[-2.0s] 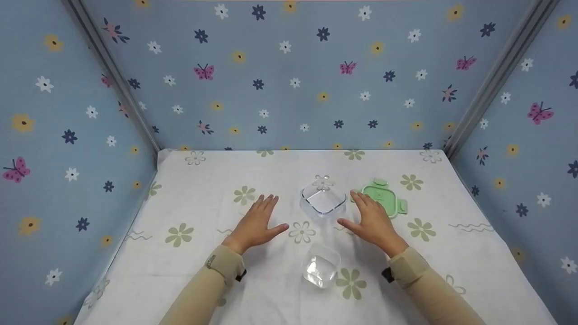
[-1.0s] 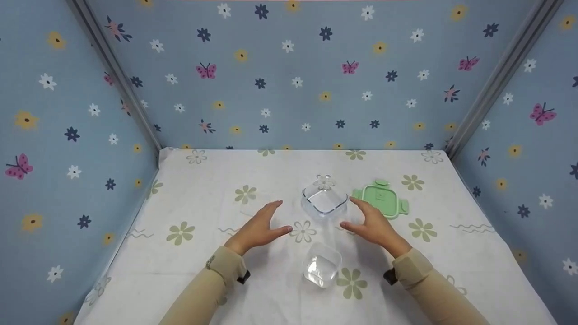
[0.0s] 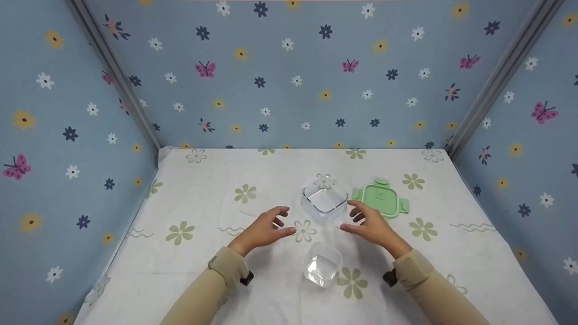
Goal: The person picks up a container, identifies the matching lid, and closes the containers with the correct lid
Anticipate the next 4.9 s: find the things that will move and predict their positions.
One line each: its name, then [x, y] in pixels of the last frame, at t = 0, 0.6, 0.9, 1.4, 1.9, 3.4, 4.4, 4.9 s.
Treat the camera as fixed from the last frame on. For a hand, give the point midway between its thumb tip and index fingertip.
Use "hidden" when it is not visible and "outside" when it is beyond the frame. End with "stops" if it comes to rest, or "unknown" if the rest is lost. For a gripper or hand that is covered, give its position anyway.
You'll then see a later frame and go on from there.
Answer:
left hand: [287, 215] [291, 220] [292, 223] [297, 229] [302, 234] [308, 245] [301, 240] [300, 239]
right hand: [337, 210] [336, 218] [335, 222] [332, 231] [330, 241] [327, 248] [318, 233] [317, 233]

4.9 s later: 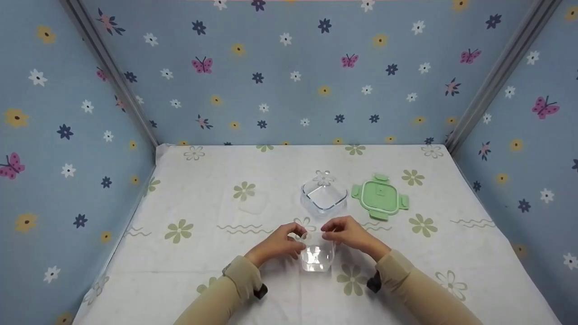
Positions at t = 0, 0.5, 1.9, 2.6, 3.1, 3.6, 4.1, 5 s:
left hand: [300, 236] [299, 236] [299, 234] [294, 224] [288, 217] [282, 210] [277, 204] [268, 197]
right hand: [316, 230] [317, 235] [318, 245] stops

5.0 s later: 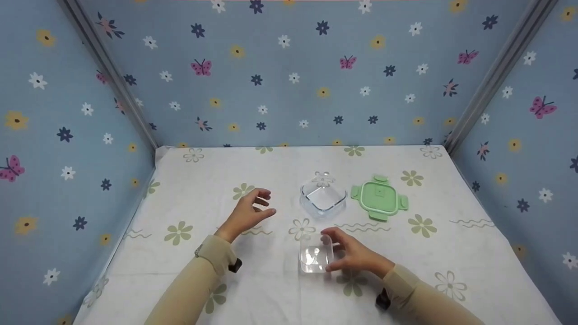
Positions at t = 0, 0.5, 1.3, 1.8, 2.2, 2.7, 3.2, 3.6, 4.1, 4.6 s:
left hand: [267, 198] [259, 194] [250, 192] [245, 194] [244, 195] [244, 198] [243, 197] [241, 198] stops

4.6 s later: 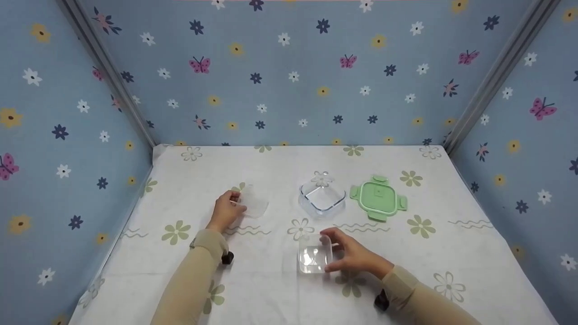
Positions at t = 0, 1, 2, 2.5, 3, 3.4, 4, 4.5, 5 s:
translucent white plastic lid: [252, 200] [258, 198] [271, 196] [281, 197] [291, 203] [301, 209] [312, 219] [316, 226] [315, 228]
left hand: [237, 196] [243, 201] [254, 201] [260, 199] [270, 201] [279, 204] [291, 216] [297, 221] [296, 211]
right hand: [316, 247] [316, 247] [316, 241] [320, 231] [322, 221] stops

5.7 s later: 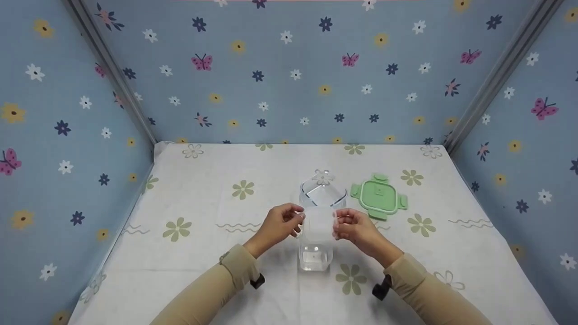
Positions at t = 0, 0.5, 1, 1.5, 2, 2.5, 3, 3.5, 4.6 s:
translucent white plastic lid: [319, 223] [317, 226] [316, 233] [316, 241] [315, 244] stops
left hand: [298, 211] [299, 213] [298, 218] [298, 224] [297, 229] [297, 231] [304, 234] [305, 242] [305, 244]
right hand: [327, 218] [326, 221] [324, 223] [322, 230] [321, 234] [322, 235] [319, 231] [314, 242] [314, 245]

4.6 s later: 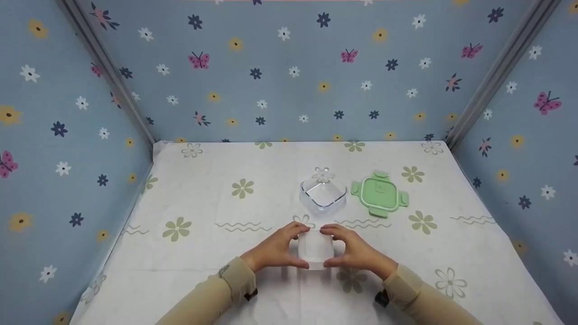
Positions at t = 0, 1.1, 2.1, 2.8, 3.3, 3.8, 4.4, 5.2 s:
left hand: [305, 243] [306, 242] [307, 241] [300, 238] [300, 239] [298, 234] [300, 230] [300, 229]
right hand: [314, 243] [313, 241] [313, 240] [317, 240] [317, 239] [320, 237] [320, 232] [320, 231]

